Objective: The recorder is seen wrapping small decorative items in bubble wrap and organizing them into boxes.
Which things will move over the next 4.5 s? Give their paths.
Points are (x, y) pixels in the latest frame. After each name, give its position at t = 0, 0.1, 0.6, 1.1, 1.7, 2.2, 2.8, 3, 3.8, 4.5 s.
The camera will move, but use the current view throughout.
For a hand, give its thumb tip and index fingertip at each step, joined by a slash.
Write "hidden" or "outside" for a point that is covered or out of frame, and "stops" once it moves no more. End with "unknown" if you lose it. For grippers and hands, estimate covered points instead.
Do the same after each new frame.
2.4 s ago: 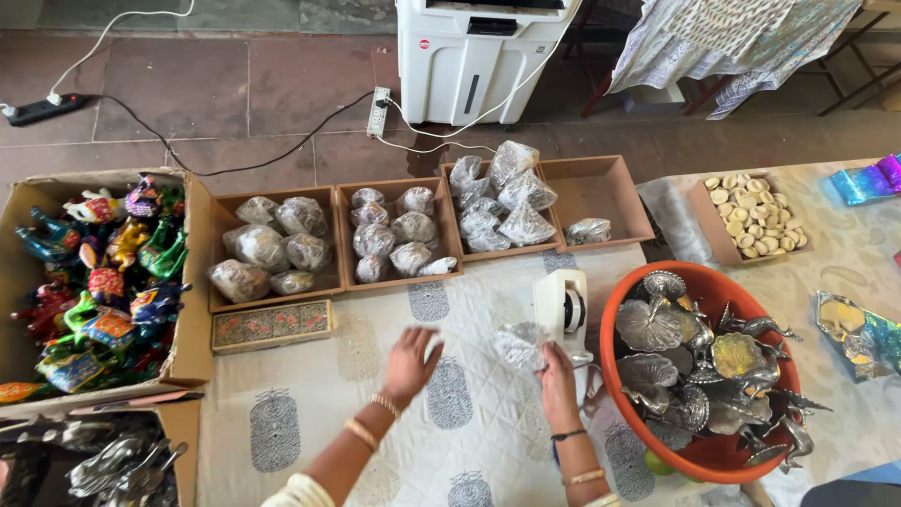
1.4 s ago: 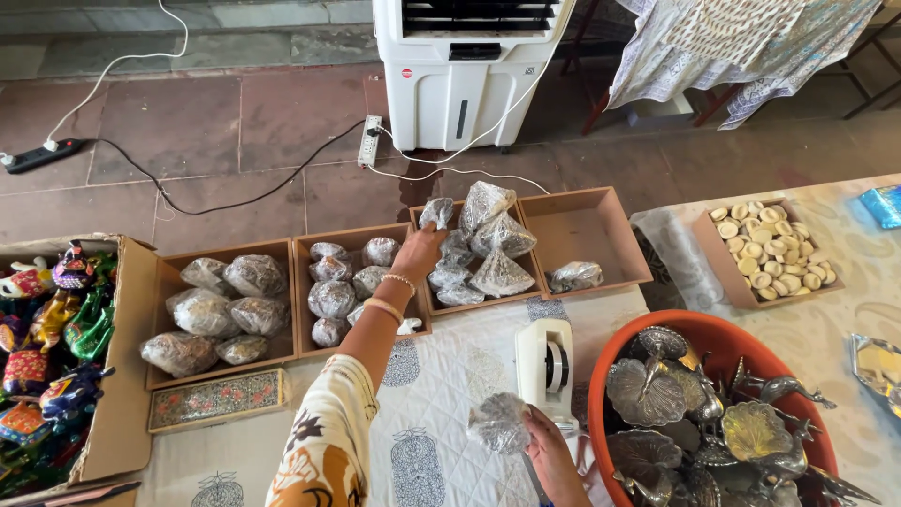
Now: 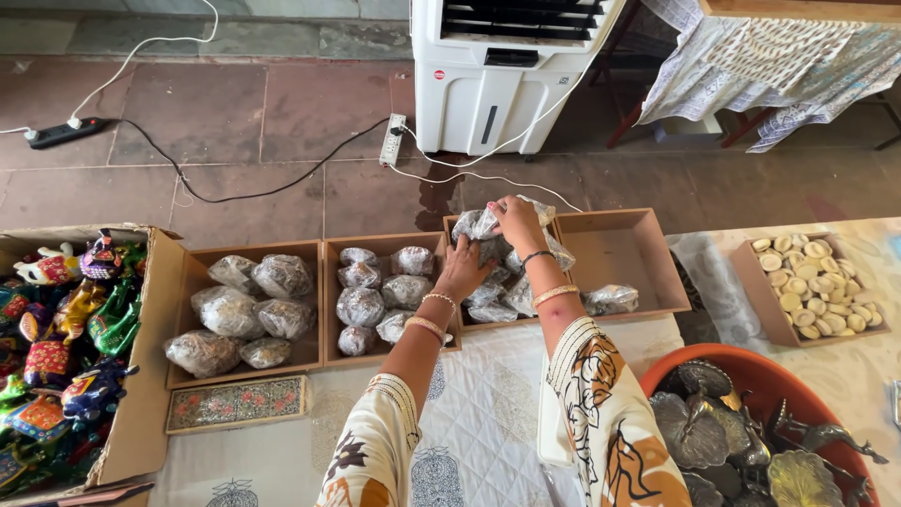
bubble-wrapped silver ornament: (477, 225) (476, 225) (474, 225) (478, 226) (485, 232) (492, 242) (501, 275) stops
small bubble-wrapped ornament: hidden hidden hidden hidden (468, 234) (472, 255) stops
left hand: (494, 264)/(477, 247) (491, 261)/(482, 245) (489, 261)/(487, 249) (459, 236)/(456, 211) (461, 244)/(468, 223) (467, 269)/(473, 249) outside outside outside outside
right hand: (490, 203)/(496, 207) (488, 205)/(496, 210) (485, 207)/(494, 219) (477, 222)/(500, 210) (480, 238)/(497, 216) (508, 247)/(515, 233) outside outside outside outside

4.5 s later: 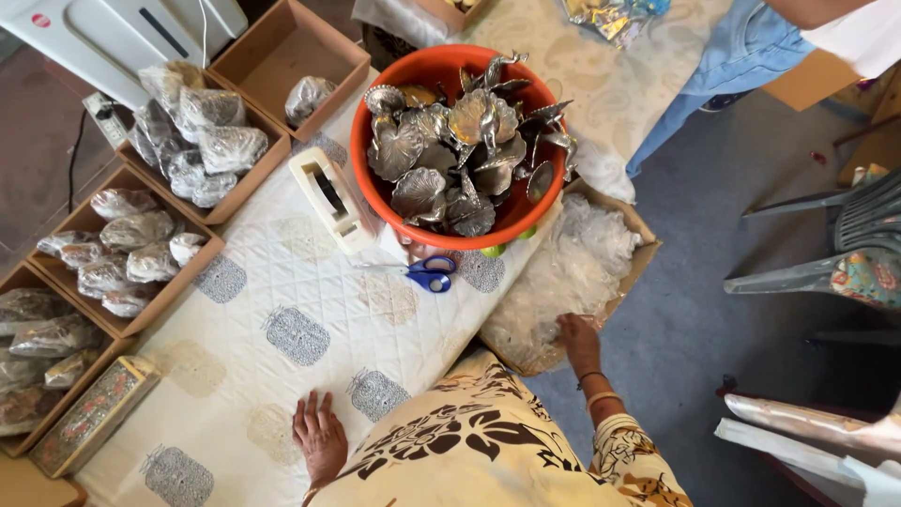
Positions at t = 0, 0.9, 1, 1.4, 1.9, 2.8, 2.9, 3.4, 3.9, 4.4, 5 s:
clear bubble wrap sheet: hidden hidden (539, 312) (530, 330) (485, 310) (375, 330) (375, 326) (343, 335) (325, 352) (287, 388) (269, 378)
left hand: (332, 414)/(327, 392) (364, 386)/(366, 378) (406, 363)/(407, 344) (509, 335)/(525, 323) (462, 319)/(457, 310) (327, 330)/(332, 333) (321, 338)/(323, 334) (305, 358)/(293, 346) (292, 358)/(293, 347) (234, 426)/(220, 434) (293, 420)/(291, 411)
right hand: (562, 318)/(560, 318) (557, 301)/(567, 290) (555, 307)/(564, 286) (530, 310)/(543, 303) (583, 301)/(587, 306) (515, 361)/(509, 349) (517, 360)/(509, 345) (501, 358)/(500, 355) (350, 363)/(335, 336) (321, 331)/(324, 337) (303, 310)/(303, 315)

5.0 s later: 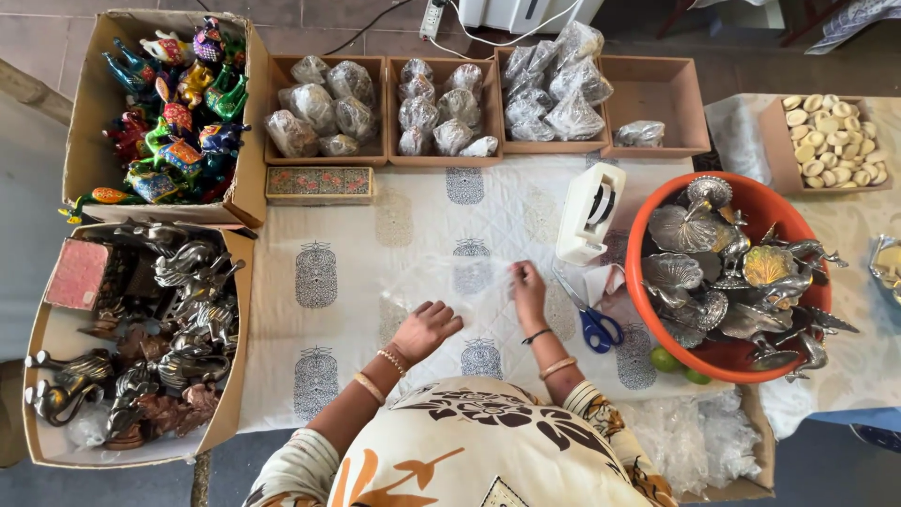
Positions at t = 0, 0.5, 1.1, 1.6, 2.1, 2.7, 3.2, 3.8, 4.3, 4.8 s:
clear bubble wrap sheet: (453, 286) (463, 281) (473, 275) (470, 285) (466, 284) (467, 283) (464, 284) (467, 280) stops
left hand: (448, 330)/(455, 324) (455, 341)/(461, 334) (473, 356)/(481, 335) (474, 351)/(476, 338) (470, 344)/(470, 338) (474, 341)/(470, 336) (478, 332)/(471, 326) (476, 338)/(473, 333) (478, 330)/(468, 333) (483, 340)/(476, 338)
right hand: (511, 267)/(506, 270) (526, 245)/(528, 240) (531, 285)/(538, 269) (481, 353)/(485, 327) (484, 338)/(488, 330) (491, 335)/(492, 325) stops

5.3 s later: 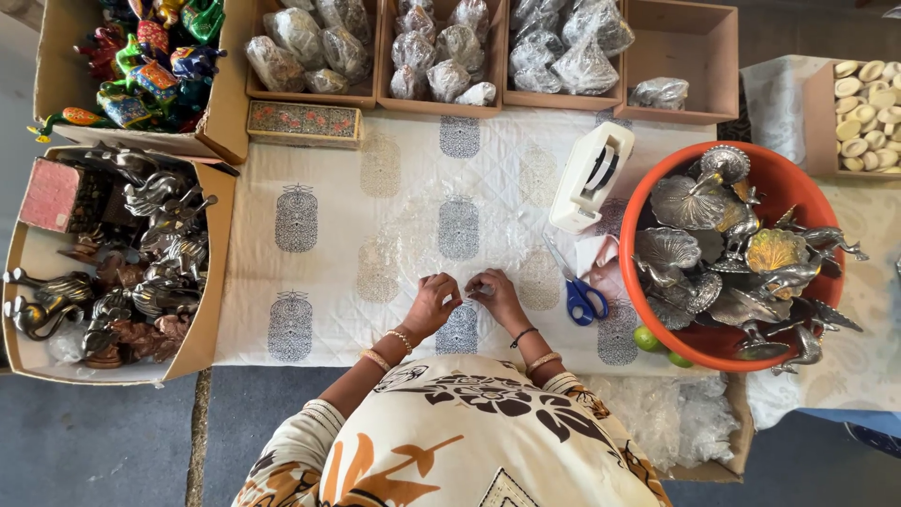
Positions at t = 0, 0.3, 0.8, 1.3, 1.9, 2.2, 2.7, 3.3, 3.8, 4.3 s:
left hand: (460, 303)/(456, 298) (458, 297)/(453, 289) (459, 287)/(456, 283) (466, 290)/(462, 283) (465, 288)/(465, 285) (463, 289)/(463, 287) (461, 284)/(462, 283) (460, 284)/(464, 280) (457, 307)/(459, 302) (459, 322)/(468, 313)
right hand: (470, 296)/(470, 289) (471, 296)/(471, 287) (479, 286)/(477, 285) (477, 286)/(478, 283) (473, 288)/(473, 285) (479, 287)/(479, 287) (488, 277)/(488, 276) (497, 277)/(497, 277) (546, 263)/(534, 267) (509, 246)/(499, 237)

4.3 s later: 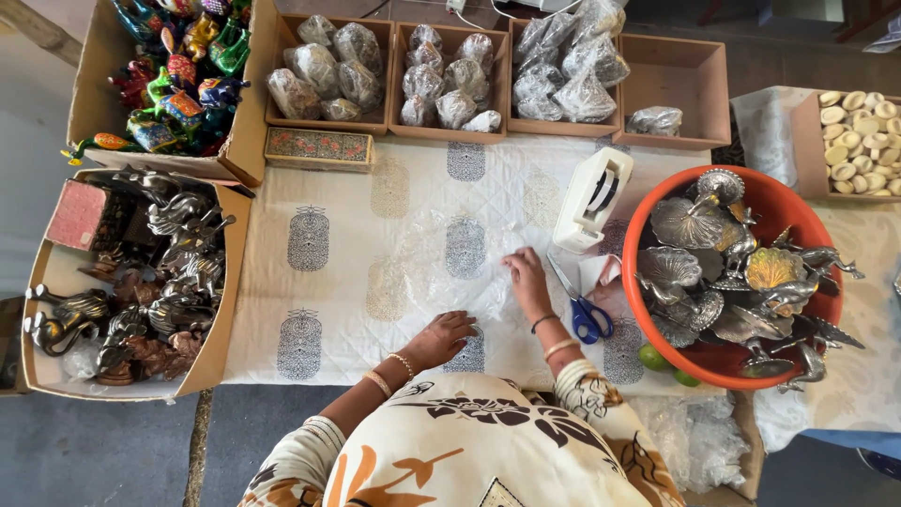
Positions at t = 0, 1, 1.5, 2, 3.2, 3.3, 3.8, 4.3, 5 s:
clear bubble wrap sheet: (459, 270) (468, 277) (424, 275) (440, 283) (470, 282) (467, 282) (472, 245) stops
left hand: (465, 343)/(474, 334) (471, 308)/(467, 258) (401, 259)/(437, 247) (400, 250)/(458, 246) (439, 282)/(443, 250) (433, 276)/(437, 245) (418, 252)/(413, 231) (434, 275)/(406, 242) (415, 280)/(416, 248)
right hand: (513, 269)/(503, 261) (523, 268)/(525, 252) (433, 322)/(405, 302) (488, 265)/(507, 234) (519, 273)/(499, 246) (508, 280)/(498, 262) (527, 252)/(545, 232) (462, 277)/(470, 239) (459, 280)/(470, 240)

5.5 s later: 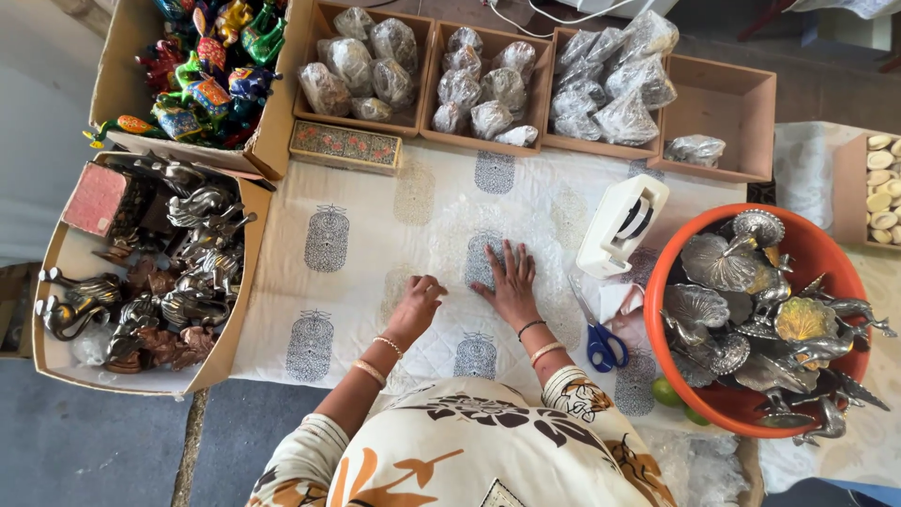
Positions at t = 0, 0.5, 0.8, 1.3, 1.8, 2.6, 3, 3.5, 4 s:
left hand: (438, 303)/(445, 292) (434, 300)/(439, 292) (423, 301)/(437, 295) (424, 306)/(433, 301) (425, 315)/(438, 312) (396, 307)/(415, 305) (410, 287)/(402, 281) (324, 213)/(316, 211) (307, 161)/(306, 163)

